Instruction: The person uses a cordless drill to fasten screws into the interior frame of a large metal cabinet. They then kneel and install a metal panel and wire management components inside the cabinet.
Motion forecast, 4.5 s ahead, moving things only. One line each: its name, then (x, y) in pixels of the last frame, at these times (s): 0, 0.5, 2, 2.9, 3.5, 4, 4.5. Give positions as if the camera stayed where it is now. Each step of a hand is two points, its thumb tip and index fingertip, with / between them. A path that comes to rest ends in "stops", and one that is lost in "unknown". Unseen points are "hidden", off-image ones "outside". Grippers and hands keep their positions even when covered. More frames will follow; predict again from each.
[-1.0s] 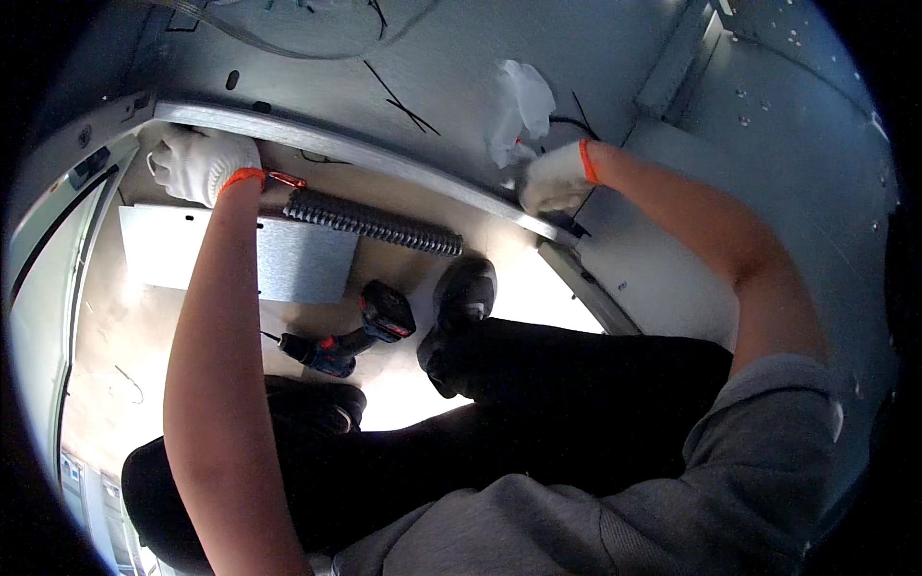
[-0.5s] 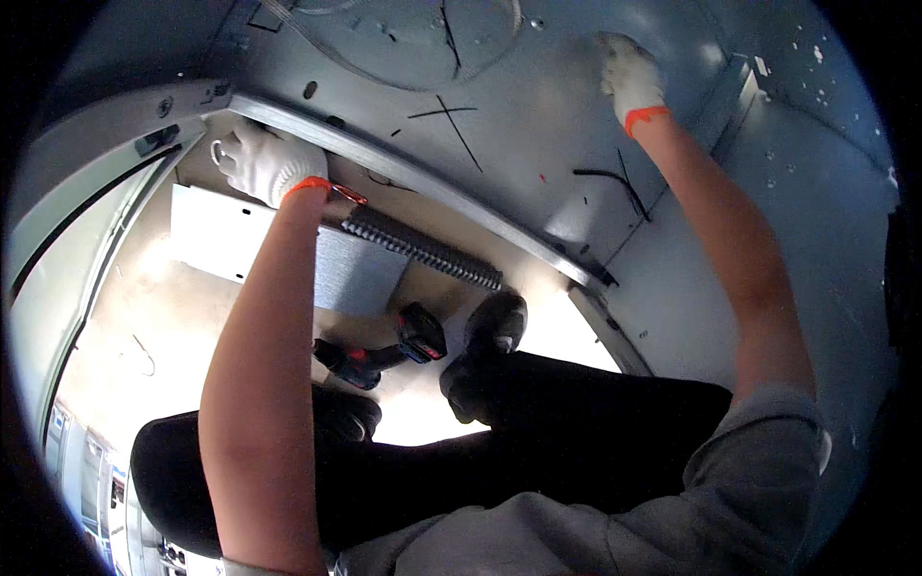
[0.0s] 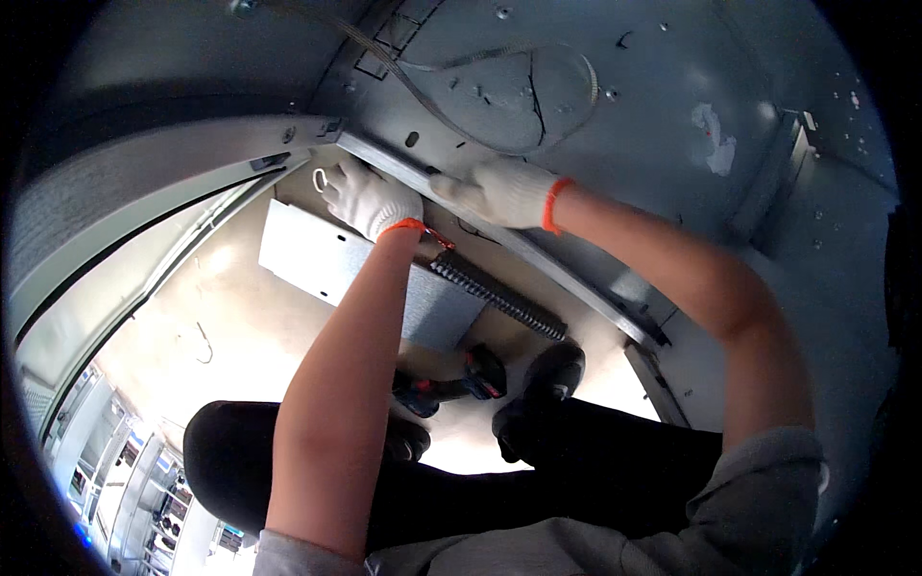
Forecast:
left hand: (374, 169)/(346, 159) (375, 166)/(347, 158) (374, 163)/(347, 154) (384, 154)/(353, 154) stops
right hand: (431, 192)/(484, 206) (351, 109)/(348, 106) (344, 114)/(356, 113) (350, 106)/(364, 114) (350, 105)/(360, 110) (342, 120)/(356, 120) (522, 9)/outside

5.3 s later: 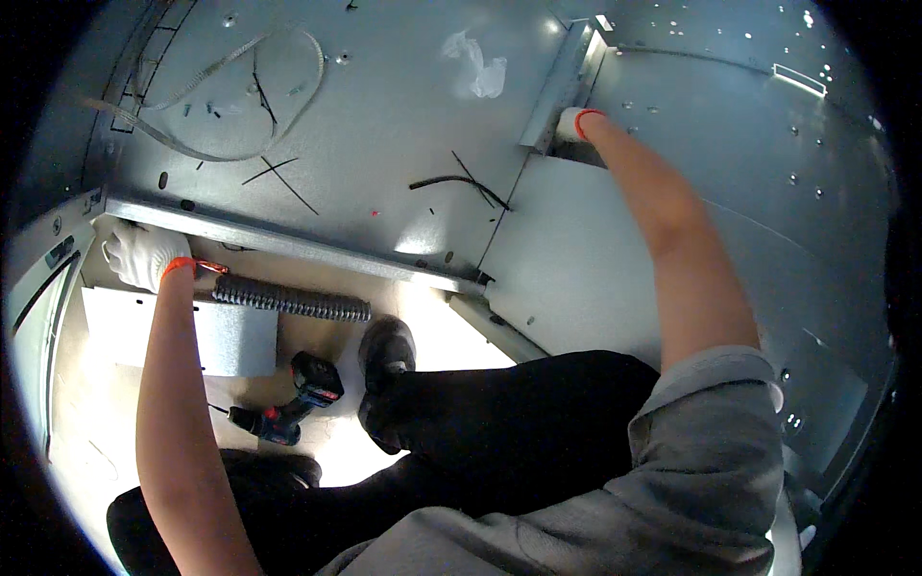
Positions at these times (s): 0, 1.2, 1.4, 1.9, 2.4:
left hand: (144, 200)/(119, 218) (133, 217)/(109, 238) (133, 226)/(106, 246) (141, 219)/(107, 236) (137, 212)/(107, 225)
right hand: (560, 139)/(562, 137) (554, 111)/(557, 111) (506, 51)/(517, 50) (524, 43)/(536, 35) (531, 32)/(550, 23)

